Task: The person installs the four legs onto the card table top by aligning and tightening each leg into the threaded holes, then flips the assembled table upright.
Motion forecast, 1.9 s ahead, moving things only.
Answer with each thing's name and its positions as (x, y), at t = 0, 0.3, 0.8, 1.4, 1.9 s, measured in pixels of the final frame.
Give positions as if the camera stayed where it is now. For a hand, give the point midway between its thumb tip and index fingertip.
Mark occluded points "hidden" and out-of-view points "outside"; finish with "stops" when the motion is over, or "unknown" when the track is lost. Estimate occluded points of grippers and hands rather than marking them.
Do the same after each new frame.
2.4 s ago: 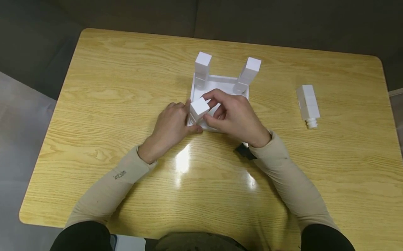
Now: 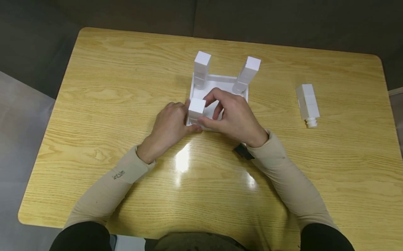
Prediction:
right hand: (208, 113) (204, 111) (207, 115) (210, 116) (230, 103)

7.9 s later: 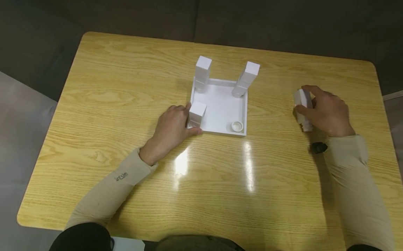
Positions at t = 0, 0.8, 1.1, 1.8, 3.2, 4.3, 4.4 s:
white square table leg: (303, 109) (304, 105) (304, 103) (301, 101) (277, 102) (259, 104) (259, 105)
right hand: (303, 97) (308, 92) (310, 90) (307, 86) (284, 89) (270, 97) (269, 99)

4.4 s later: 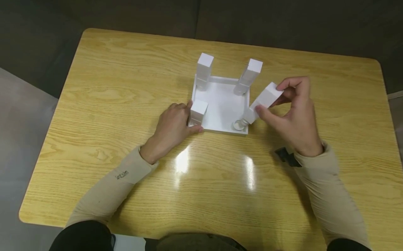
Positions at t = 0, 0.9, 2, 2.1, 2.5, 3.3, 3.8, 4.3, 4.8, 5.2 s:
white square table leg: (262, 104) (254, 112) (248, 116) stops
right hand: (272, 98) (266, 109) (250, 114) (250, 116) (256, 116) (255, 115) (255, 117) (259, 119) (251, 117) (256, 117)

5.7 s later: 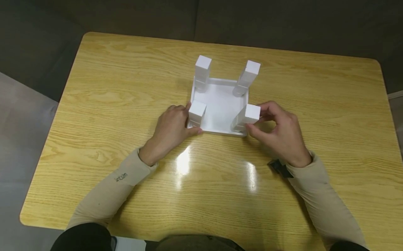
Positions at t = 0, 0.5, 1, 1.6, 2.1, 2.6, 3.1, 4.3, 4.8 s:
right hand: (256, 119) (249, 119) (254, 119) (256, 121) (251, 119) (254, 119) (255, 120) (256, 123) (252, 135)

